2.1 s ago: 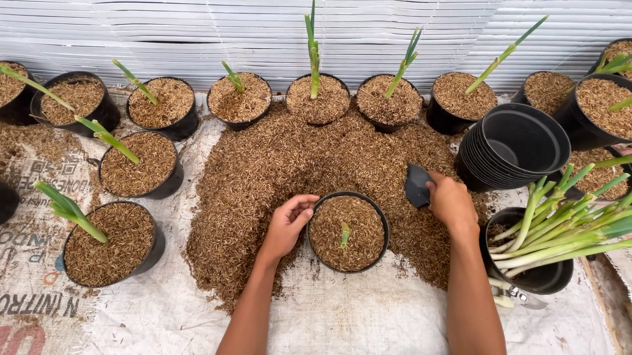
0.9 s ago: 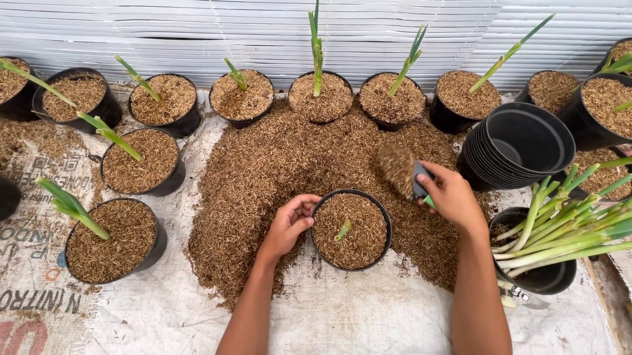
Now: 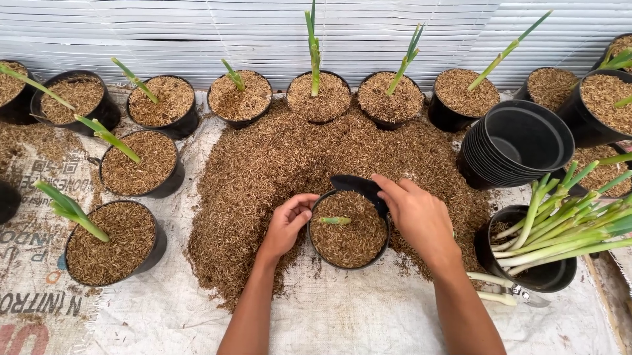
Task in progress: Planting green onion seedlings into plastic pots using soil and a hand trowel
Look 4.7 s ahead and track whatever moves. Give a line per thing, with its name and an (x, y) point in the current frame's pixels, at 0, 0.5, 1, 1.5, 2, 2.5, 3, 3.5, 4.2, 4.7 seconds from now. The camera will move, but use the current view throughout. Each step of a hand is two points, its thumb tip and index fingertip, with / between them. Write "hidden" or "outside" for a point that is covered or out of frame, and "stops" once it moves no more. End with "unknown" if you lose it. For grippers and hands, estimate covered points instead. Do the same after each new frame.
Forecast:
hand trowel with green handle: (373, 193) (438, 201) (410, 186) (405, 184) (390, 199) (375, 194) (436, 174) (416, 181) (405, 186) (386, 200)
right hand: (381, 195)/(374, 181) (446, 194)/(441, 183) (412, 181)/(409, 171) (410, 180)/(404, 168) (392, 194)/(385, 179) (379, 193)/(368, 179) (453, 184)/(451, 157) (427, 181)/(423, 168) (410, 177)/(399, 166) (399, 194)/(377, 178)

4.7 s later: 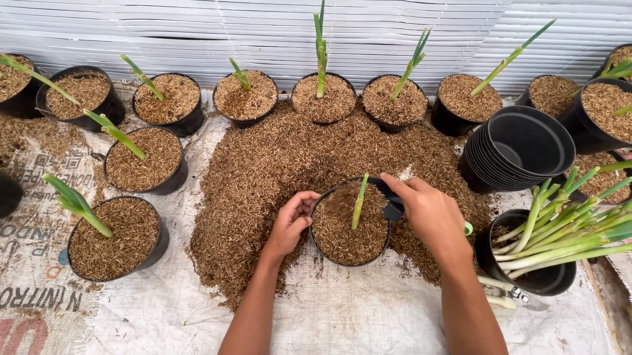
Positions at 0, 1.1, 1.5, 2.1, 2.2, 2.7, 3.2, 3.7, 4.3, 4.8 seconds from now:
hand trowel with green handle: (390, 201) (415, 194) (406, 187) (405, 190) (398, 194) (377, 193) (392, 174) (429, 160) (440, 182) (418, 176)
left hand: (311, 220)/(318, 200) (312, 219)/(320, 198) (314, 214)/(321, 198) (314, 220)/(320, 198) (312, 221)/(320, 198) (312, 212)/(318, 197) (312, 207)/(319, 197) (312, 206)/(320, 198) (311, 205)/(321, 195) (309, 220)/(319, 203)
right hand: (404, 196)/(382, 180) (418, 187)/(408, 177) (408, 183)/(398, 173) (410, 179)/(398, 169) (403, 187)/(391, 177) (386, 193)/(372, 177) (398, 177)/(398, 163) (434, 158)/(441, 153) (445, 186)/(456, 175) (423, 177)/(435, 166)

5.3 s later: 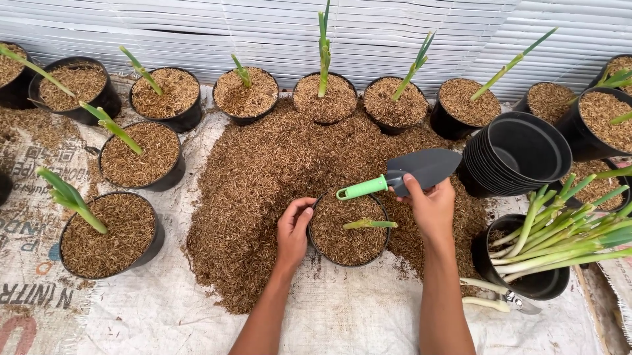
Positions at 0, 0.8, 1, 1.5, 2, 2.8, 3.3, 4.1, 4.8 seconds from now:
hand trowel with green handle: (401, 176) (392, 176) (399, 178) (396, 178) (392, 179) (387, 176) (392, 175) (383, 179) (379, 181)
right hand: (408, 178)/(419, 166) (400, 176)/(408, 170) (415, 173)/(417, 168) (414, 171)/(414, 170) (408, 171)/(409, 170) (403, 169)/(405, 168) (408, 170)/(410, 169) (397, 173)/(398, 169) (393, 173)/(395, 172)

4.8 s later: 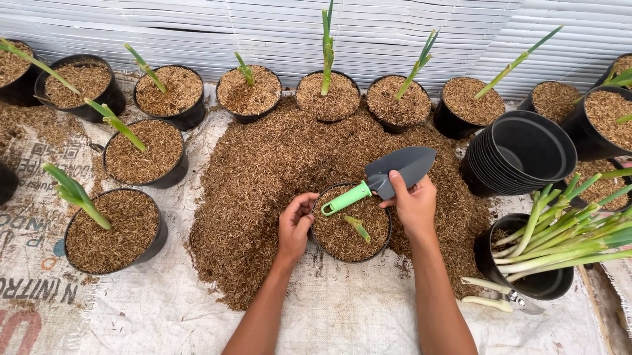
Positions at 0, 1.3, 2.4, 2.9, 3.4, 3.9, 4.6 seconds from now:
hand trowel with green handle: (380, 179) (394, 178) (400, 175) (392, 179) (387, 178) stops
right hand: (394, 171)/(397, 171) (411, 167)/(413, 168) (416, 167)/(418, 169) (409, 169)/(410, 171) (403, 169)/(406, 170) (402, 169)/(404, 169) (400, 171)/(400, 171)

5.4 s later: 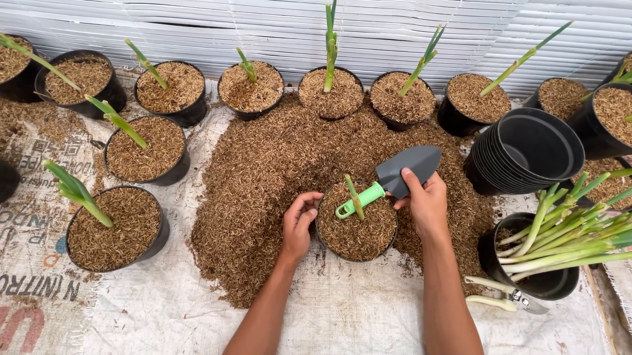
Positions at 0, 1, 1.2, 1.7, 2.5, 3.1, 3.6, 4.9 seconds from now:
hand trowel with green handle: (390, 180) (395, 174) (399, 174) (381, 179) (428, 188) (428, 183) (421, 183) (417, 192)
left hand: (314, 212)/(323, 198) (320, 225)/(324, 197) (317, 211)/(324, 196) (312, 213)/(324, 195) (318, 219)/(324, 198) (318, 218)/(324, 198) (317, 221)/(323, 198) (316, 215)/(323, 198)
right hand: (408, 170)/(407, 170) (413, 165)/(414, 166) (417, 165)/(417, 166) (398, 168)/(400, 168) (432, 180)/(435, 165) (432, 175)/(425, 168) (423, 171)/(417, 163) (415, 181)/(412, 176)

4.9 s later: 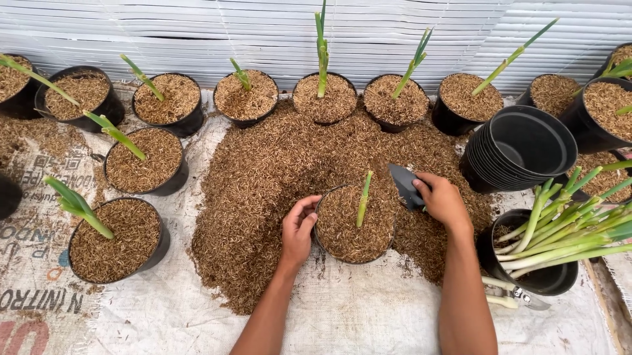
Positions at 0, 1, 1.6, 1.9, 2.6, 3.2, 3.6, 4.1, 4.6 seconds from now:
hand trowel with green handle: (413, 192) (417, 198) (399, 188) (426, 196) (412, 185) (439, 206) (409, 196) (393, 192) (431, 210)
right hand: (410, 182)/(407, 177) (413, 190)/(408, 182) (405, 180)/(397, 165) (428, 188)/(427, 177) (411, 178)/(407, 167) (445, 196)/(442, 187) (405, 194)/(403, 186) (396, 185)/(388, 166) (432, 204)/(426, 197)

